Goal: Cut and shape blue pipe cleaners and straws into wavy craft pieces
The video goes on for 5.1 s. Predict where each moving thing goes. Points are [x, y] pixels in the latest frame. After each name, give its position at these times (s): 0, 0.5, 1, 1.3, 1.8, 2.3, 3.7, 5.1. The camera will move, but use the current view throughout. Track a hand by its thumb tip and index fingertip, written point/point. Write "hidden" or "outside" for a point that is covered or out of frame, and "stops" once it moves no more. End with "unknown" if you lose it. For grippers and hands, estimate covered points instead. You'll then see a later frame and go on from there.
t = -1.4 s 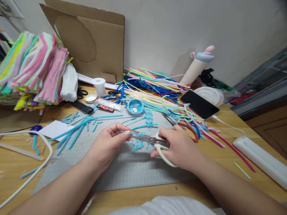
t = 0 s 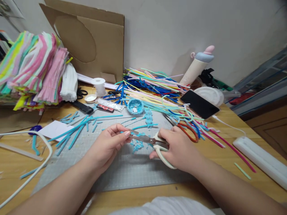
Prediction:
white-handled scissors: [156, 142] [156, 143] [155, 142] [155, 143] [155, 145] [155, 146] [164, 134] [155, 140]
left hand: [132, 132]/[128, 132] [133, 133]/[129, 132] [132, 133]/[128, 132] [134, 134]/[129, 133] [133, 134]/[129, 133] [133, 134]/[129, 133] [133, 135]/[130, 132] [122, 127]/[123, 126]
right hand: [149, 156]/[161, 145] [149, 158]/[161, 147] [148, 157]/[161, 146] [148, 158]/[160, 145] [147, 160]/[161, 150] [147, 160]/[160, 151] [156, 140]/[170, 141] [149, 149]/[160, 143]

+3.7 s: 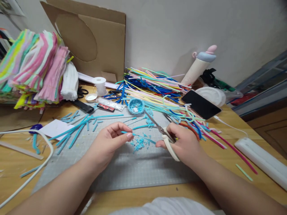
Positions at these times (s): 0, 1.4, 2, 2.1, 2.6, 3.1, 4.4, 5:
white-handled scissors: [165, 134] [156, 140] [157, 141] [157, 140] [155, 141] stops
left hand: [134, 135]/[131, 132] [122, 127]/[124, 126] [121, 125]/[122, 125] [122, 126]/[123, 125] [126, 129]/[127, 127] [125, 129]/[125, 127] stops
right hand: [157, 140]/[171, 141] [150, 149]/[161, 143] [153, 147]/[165, 146] [154, 146]/[165, 146] [153, 146]/[163, 144] [154, 146]/[164, 146] [154, 145]/[161, 143] [151, 148]/[162, 146]

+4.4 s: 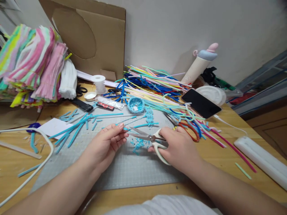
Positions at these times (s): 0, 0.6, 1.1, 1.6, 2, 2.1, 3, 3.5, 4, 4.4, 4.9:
white-handled scissors: [156, 139] [155, 141] [156, 141] [157, 141] [161, 135] [161, 134] [157, 137] [157, 139] stops
light blue pipe cleaner piece: [135, 131] [135, 133] [135, 133] [135, 133] [136, 133] [135, 132] [126, 127] stops
right hand: [154, 144]/[161, 142] [152, 147]/[163, 145] [153, 146]/[164, 147] [155, 146]/[165, 147] [157, 140]/[170, 143] [158, 139]/[170, 142] [155, 141]/[164, 140] [154, 146]/[164, 144] [154, 144]/[164, 143] [154, 145]/[163, 142] [152, 147]/[162, 141]

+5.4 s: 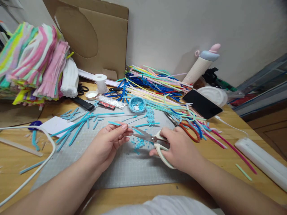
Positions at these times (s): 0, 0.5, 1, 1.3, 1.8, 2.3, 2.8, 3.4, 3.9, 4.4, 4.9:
right hand: [150, 152]/[162, 143] [152, 151]/[164, 145] [152, 149]/[165, 144] [155, 145]/[166, 144] [156, 142]/[165, 139] [156, 141]/[163, 139] [155, 144]/[165, 143] [155, 144]/[163, 141] [155, 147]/[165, 144] [156, 144]/[168, 144] [156, 141]/[164, 139]

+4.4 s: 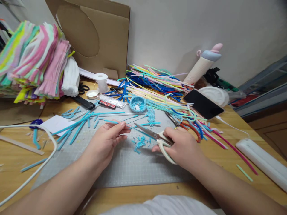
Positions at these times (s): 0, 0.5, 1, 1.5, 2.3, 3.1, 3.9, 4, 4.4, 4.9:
white-handled scissors: [160, 138] [158, 137] [159, 137] [159, 138] [164, 133] [161, 134] [159, 136] [159, 136] [158, 137] [158, 139]
left hand: [127, 121]/[128, 125] [127, 120]/[127, 125] [128, 122]/[128, 127] [128, 122]/[128, 126] [125, 121]/[127, 124] [125, 123]/[119, 121] [131, 125]/[127, 125] [132, 126]/[126, 125] [133, 127]/[130, 128] [132, 125]/[128, 126]
right hand: [157, 143]/[168, 144] [157, 141]/[165, 139] [156, 140]/[165, 140] [156, 142]/[166, 143] [159, 138]/[171, 138] [159, 139]/[168, 140] [157, 141]/[164, 138] [156, 142]/[164, 138] [155, 144]/[163, 140] [155, 146]/[165, 143]

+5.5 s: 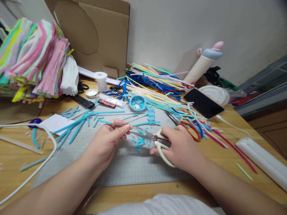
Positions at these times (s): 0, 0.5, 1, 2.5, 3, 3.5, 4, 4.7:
white-handled scissors: [158, 139] [158, 140] [158, 138] [161, 134] [159, 135] [160, 136] [165, 132] [159, 134]
right hand: [153, 146]/[163, 142] [154, 148]/[164, 144] [154, 145]/[165, 142] [158, 140]/[166, 136] [156, 141]/[164, 138] [156, 140]/[168, 141] [160, 136]/[171, 137] [157, 138]/[164, 136]

